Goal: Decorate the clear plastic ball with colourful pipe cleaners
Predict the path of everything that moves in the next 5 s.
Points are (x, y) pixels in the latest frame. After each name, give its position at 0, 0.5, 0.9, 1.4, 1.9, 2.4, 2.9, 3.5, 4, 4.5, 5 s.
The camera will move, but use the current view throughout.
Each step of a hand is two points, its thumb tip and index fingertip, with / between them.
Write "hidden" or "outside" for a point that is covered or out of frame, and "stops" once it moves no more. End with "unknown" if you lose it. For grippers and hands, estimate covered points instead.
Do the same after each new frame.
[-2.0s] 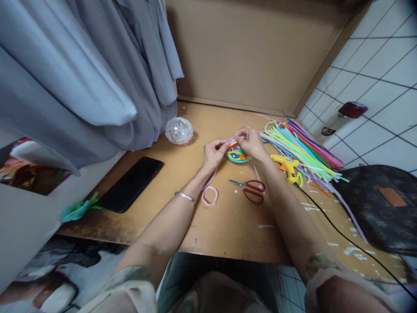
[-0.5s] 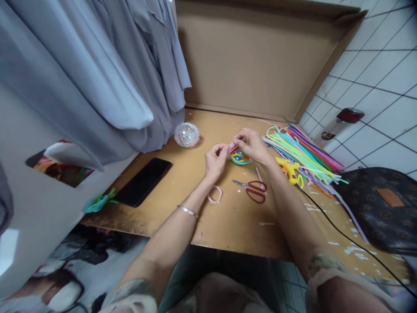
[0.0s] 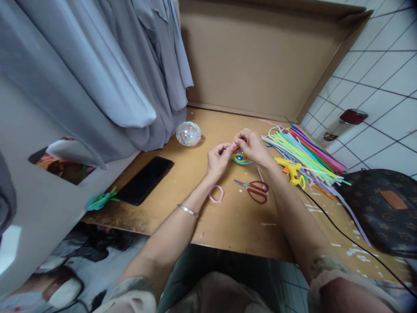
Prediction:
left hand: (235, 146)/(235, 148) (235, 148)/(233, 151) (230, 143)/(229, 147) (228, 142)/(227, 147) (232, 142)/(229, 146) (229, 139)/(227, 145) (229, 138)/(227, 143) (228, 138)/(226, 144) (233, 141)/(229, 147) (232, 142)/(230, 146) (231, 140)/(231, 144)
right hand: (236, 140)/(235, 145) (234, 144)/(234, 148) (231, 139)/(232, 142) (230, 139)/(231, 143) (230, 138)/(231, 145) (229, 139)/(229, 146) (229, 141)/(229, 148) (228, 142)/(228, 148) (231, 140)/(231, 146) stops

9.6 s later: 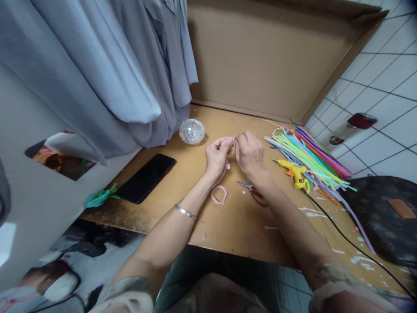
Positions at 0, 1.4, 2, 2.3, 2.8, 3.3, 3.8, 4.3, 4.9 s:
pink twisted pipe cleaner strip: (230, 141) (230, 140) (230, 142) (230, 142) (227, 146) (228, 150) (225, 147) (221, 144) (227, 150)
red-handled scissors: (254, 190) (254, 190) (254, 190) (254, 190) (254, 190) (254, 190) (252, 190) (251, 155) (254, 158)
left hand: (234, 138)/(233, 142) (233, 137)/(231, 141) (235, 139)/(234, 144) (238, 139)/(235, 145) (235, 136)/(231, 143) (234, 138)/(231, 146) (233, 141)/(230, 147) (228, 141)/(228, 147) (235, 148)/(234, 152)
right hand: (236, 140)/(234, 145) (233, 141)/(230, 147) (235, 141)/(234, 149) (236, 141)/(234, 149) (240, 135)/(234, 137) (240, 144)/(239, 151) (256, 194)/(253, 189) (252, 162)/(252, 151) (256, 165)/(251, 154)

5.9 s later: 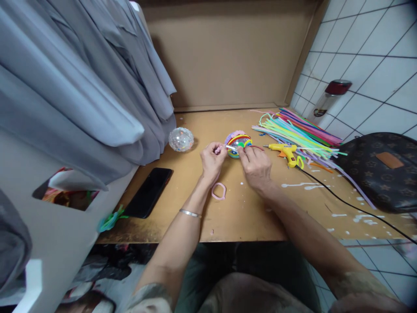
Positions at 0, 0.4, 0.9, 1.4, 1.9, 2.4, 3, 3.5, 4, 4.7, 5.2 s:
pink twisted pipe cleaner strip: (220, 150) (223, 155) (223, 159) (215, 157) (228, 158) (240, 169) (240, 171) (231, 155) (233, 156) (229, 155) (233, 156)
red-handled scissors: (240, 151) (236, 156) (237, 155) (240, 172) (244, 178) stops
left hand: (224, 147)/(224, 151) (226, 142)/(225, 149) (224, 142)/(224, 147) (214, 138)/(212, 140) (226, 144)/(223, 144) (244, 156)/(241, 158) (244, 158)/(242, 160) (233, 146)/(231, 148) (232, 150)/(230, 154) (229, 159)/(225, 154) (229, 156)/(228, 156)
right hand: (242, 157)/(236, 148) (238, 159)/(236, 152) (238, 159)/(236, 150) (245, 173)/(243, 176) (238, 162)/(236, 167) (241, 153)/(241, 155) (242, 157)/(245, 159) (233, 157)/(233, 160) (235, 157)/(236, 157) (236, 158)/(238, 154) (239, 157)/(238, 153)

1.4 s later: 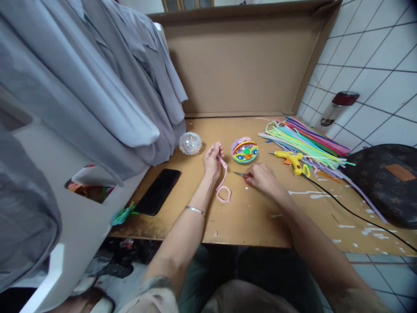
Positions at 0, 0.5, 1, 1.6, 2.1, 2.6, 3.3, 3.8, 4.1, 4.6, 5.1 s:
pink twisted pipe cleaner strip: (222, 161) (234, 162) (245, 174) (245, 175) (238, 160) (239, 161) (236, 160) (239, 161) (238, 162) (238, 159) (237, 143)
left hand: (221, 144)/(219, 145) (233, 149)/(230, 149) (249, 162)/(247, 163) (250, 163)/(248, 165) (239, 151)/(238, 153) (239, 155)/(236, 159) (235, 163)/(232, 159) (235, 161)/(234, 160) (234, 161)/(234, 163) (238, 163)/(239, 163) (232, 146)/(231, 150)
right hand: (250, 179)/(248, 181) (243, 167)/(241, 172) (247, 158)/(247, 160) (248, 162)/(250, 164) (239, 162)/(239, 165) (241, 162)/(242, 162) (242, 163)/(244, 160) (245, 162)/(244, 158) (243, 162)/(244, 158) (239, 161)/(237, 157) (251, 127)/(247, 127)

